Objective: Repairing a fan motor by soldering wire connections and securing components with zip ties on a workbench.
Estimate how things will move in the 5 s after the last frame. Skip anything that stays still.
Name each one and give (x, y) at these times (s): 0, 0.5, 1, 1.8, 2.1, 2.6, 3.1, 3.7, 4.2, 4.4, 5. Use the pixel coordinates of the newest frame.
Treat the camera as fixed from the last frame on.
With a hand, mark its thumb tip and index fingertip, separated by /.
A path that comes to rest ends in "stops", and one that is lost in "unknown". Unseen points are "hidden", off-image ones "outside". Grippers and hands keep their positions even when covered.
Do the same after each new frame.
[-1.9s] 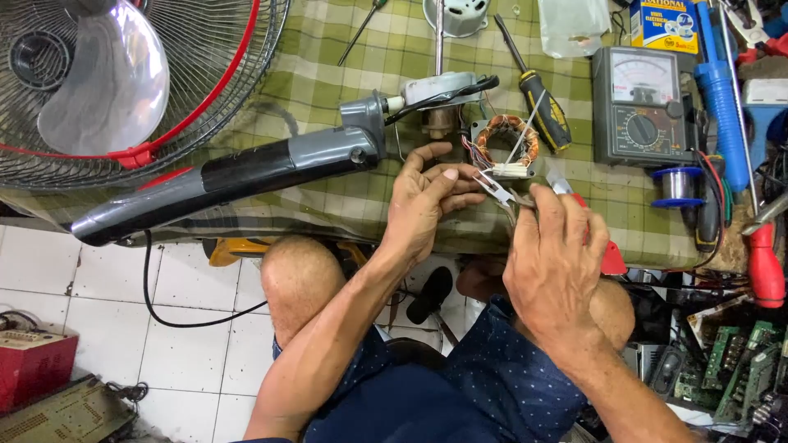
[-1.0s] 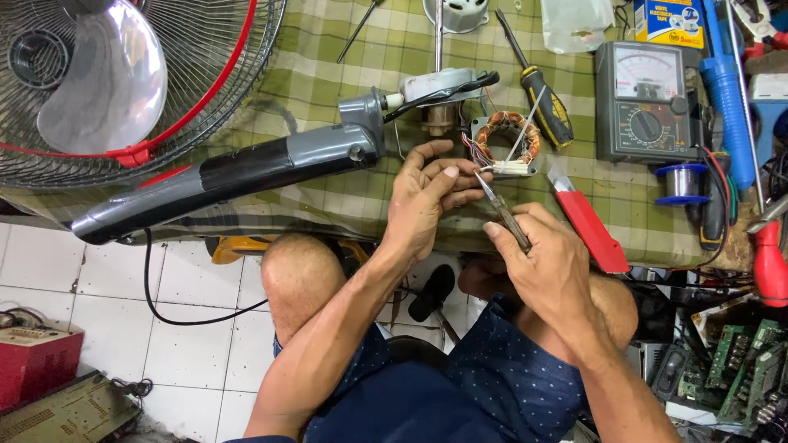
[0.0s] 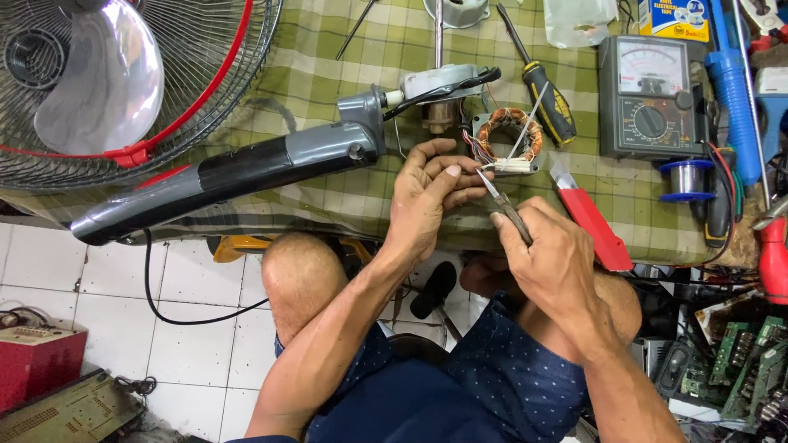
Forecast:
needle-nose pliers: (506, 209) (498, 211) (474, 217) (471, 218) (471, 218) (495, 214) (532, 204) (510, 187) (501, 182) (501, 181) (619, 164)
left hand: (455, 167)/(451, 142) (453, 166)/(449, 139) (453, 166)/(446, 138) (454, 166)/(447, 139) (453, 164)/(448, 140) (455, 166)/(455, 143) (458, 165)/(453, 144) (456, 168)/(447, 146) (452, 168)/(446, 149) (452, 167)/(447, 148) (477, 168)/(478, 173)
right hand: (495, 217)/(520, 236) (509, 226)/(488, 245) (494, 226)/(465, 247) (487, 223)/(465, 247) (487, 222)/(468, 247) (519, 209)/(512, 241) (523, 234)/(554, 228) (546, 194)/(543, 194) (531, 198)/(537, 163) (532, 188)/(543, 182) (594, 188)/(635, 195)

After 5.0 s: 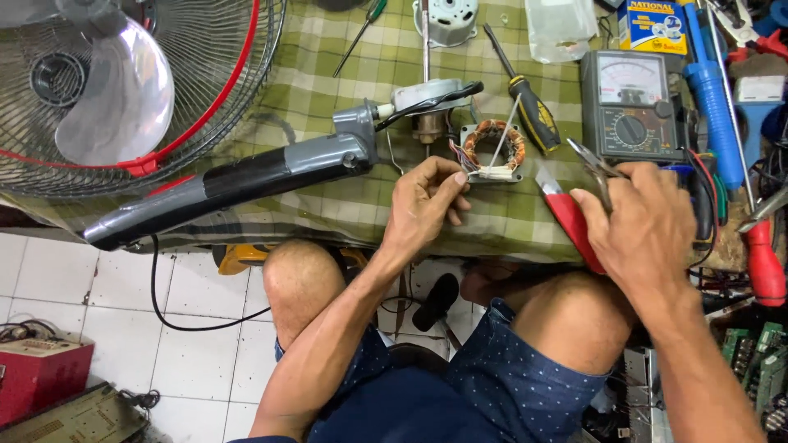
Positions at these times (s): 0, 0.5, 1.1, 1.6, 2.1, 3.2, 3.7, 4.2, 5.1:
blue solder wire spool: (681, 174) (681, 174) (681, 174) (681, 174) (676, 182) (431, 186) (435, 185) (452, 203) (465, 219)
left hand: (461, 175)/(464, 180) (462, 172)/(468, 173) (456, 179)/(464, 173) (459, 174)/(464, 174) (450, 171)/(451, 194) (436, 195)/(440, 169) (429, 189)/(448, 166) (461, 215)/(470, 189) (482, 232)/(489, 209)
right hand: (576, 194)/(615, 200) (551, 201)/(563, 181) (525, 194)/(533, 179) (541, 211)/(542, 204) (693, 206)/(697, 185) outside unknown

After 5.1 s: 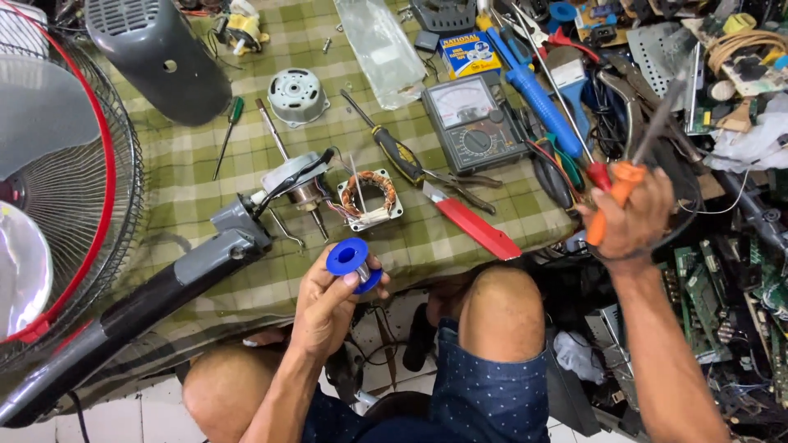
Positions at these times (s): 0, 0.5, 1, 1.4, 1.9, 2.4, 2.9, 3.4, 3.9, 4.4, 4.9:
blue solder wire spool: (353, 266) (340, 267) (342, 262) (352, 273) (323, 311) (307, 283) (312, 279) stops
orange-handled soldering iron: (628, 176) (758, 234) (589, 300) (396, 237) (431, 233) (455, 272) (435, 264) (427, 263) stops
left hand: (357, 276)/(364, 252) (345, 278)/(351, 255) (343, 272)/(354, 247) (362, 291)/(356, 263) (323, 321)/(344, 302) (326, 289)/(322, 275) (332, 287)/(325, 266) stops
right hand: (579, 212)/(601, 193) (719, 274)/(733, 266) (589, 311)/(601, 297) (364, 277)/(382, 274) (420, 278)/(420, 267) (470, 285)/(478, 269) (445, 275)/(451, 264) (437, 274)/(444, 262) stops

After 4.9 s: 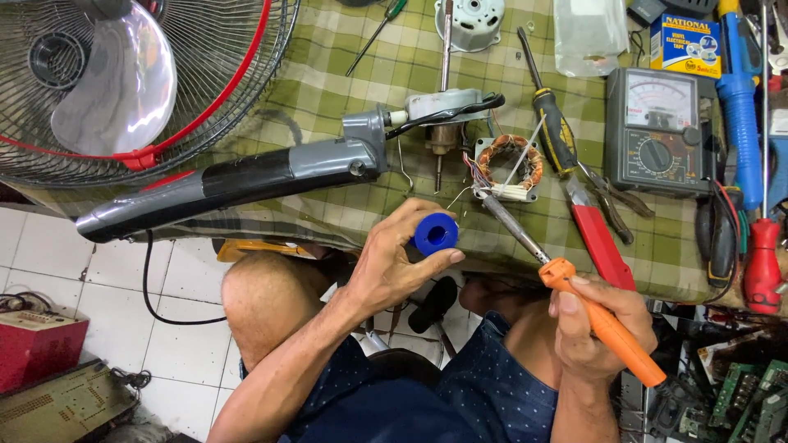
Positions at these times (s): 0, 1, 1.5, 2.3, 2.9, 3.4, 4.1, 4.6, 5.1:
blue solder wire spool: (436, 235) (436, 234) (439, 235) (439, 234) (399, 217) (411, 220) (408, 218) (376, 207) (406, 218)
orange-handled soldering iron: (559, 274) (565, 278) (557, 276) (558, 277) (566, 292) (559, 279) (554, 279) (562, 293) outside
left hand: (460, 255)/(456, 226) (460, 255)/(455, 227) (463, 255)/(455, 230) (464, 253)/(455, 227) (432, 230)/(421, 203) (440, 233)/(429, 206) (438, 232)/(428, 204) (408, 216)/(396, 190) (436, 228)/(425, 201)
right hand: (569, 294)/(578, 283) (576, 298)/(588, 290) (567, 295)/(579, 288) (567, 297)/(581, 290) (581, 315)/(589, 304) (568, 299)/(581, 293) (563, 297)/(575, 290) (577, 317)/(587, 306) outside

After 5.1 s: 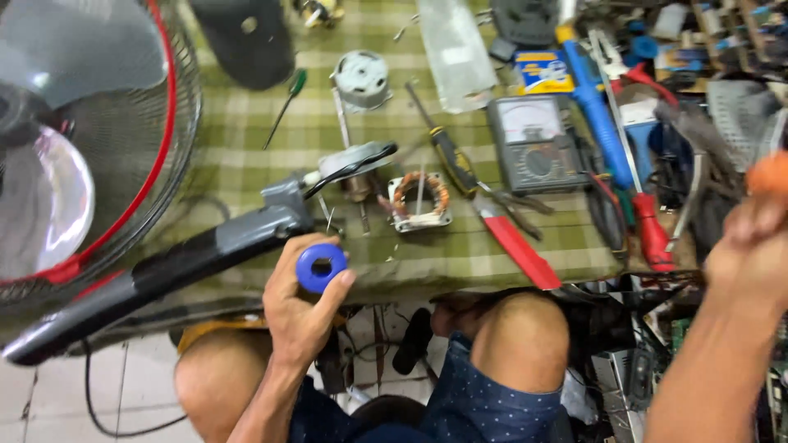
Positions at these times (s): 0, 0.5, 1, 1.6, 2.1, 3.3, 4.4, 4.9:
blue solder wire spool: (321, 267) (357, 270) (412, 301) (404, 224) (404, 224) hidden hidden hidden
orange-handled soldering iron: (768, 176) outside hidden hidden hidden hidden hidden hidden
left hand: (351, 269)/(339, 248) (386, 280)/(373, 252) (433, 325)/(421, 285) (361, 269)/(365, 244) (395, 260)/(390, 247) (328, 299)/(325, 293) (246, 302)/(258, 311) (258, 291)/(255, 287)
right hand: outside/(769, 205) outside (468, 308)/(451, 256) (473, 173)/(468, 174) (411, 305)/(417, 275) (426, 269)/(444, 261) (431, 268)/(453, 266) (438, 268)/(463, 267)

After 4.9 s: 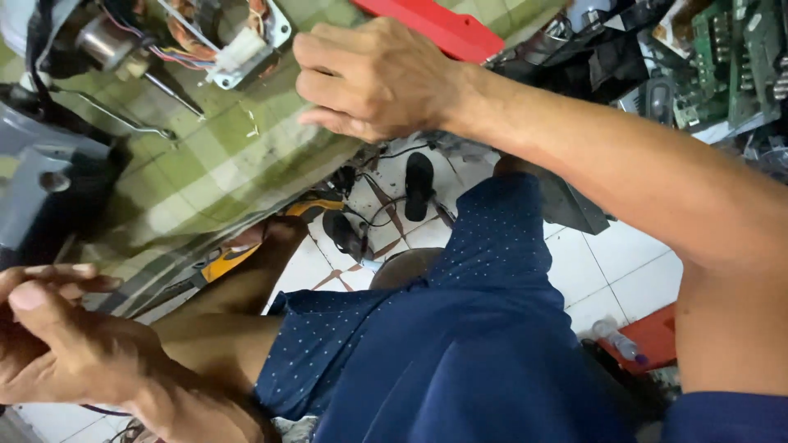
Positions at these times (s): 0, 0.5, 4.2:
left hand: (21, 288)/(42, 276) (49, 252)/(58, 241) (215, 200)/(194, 205)

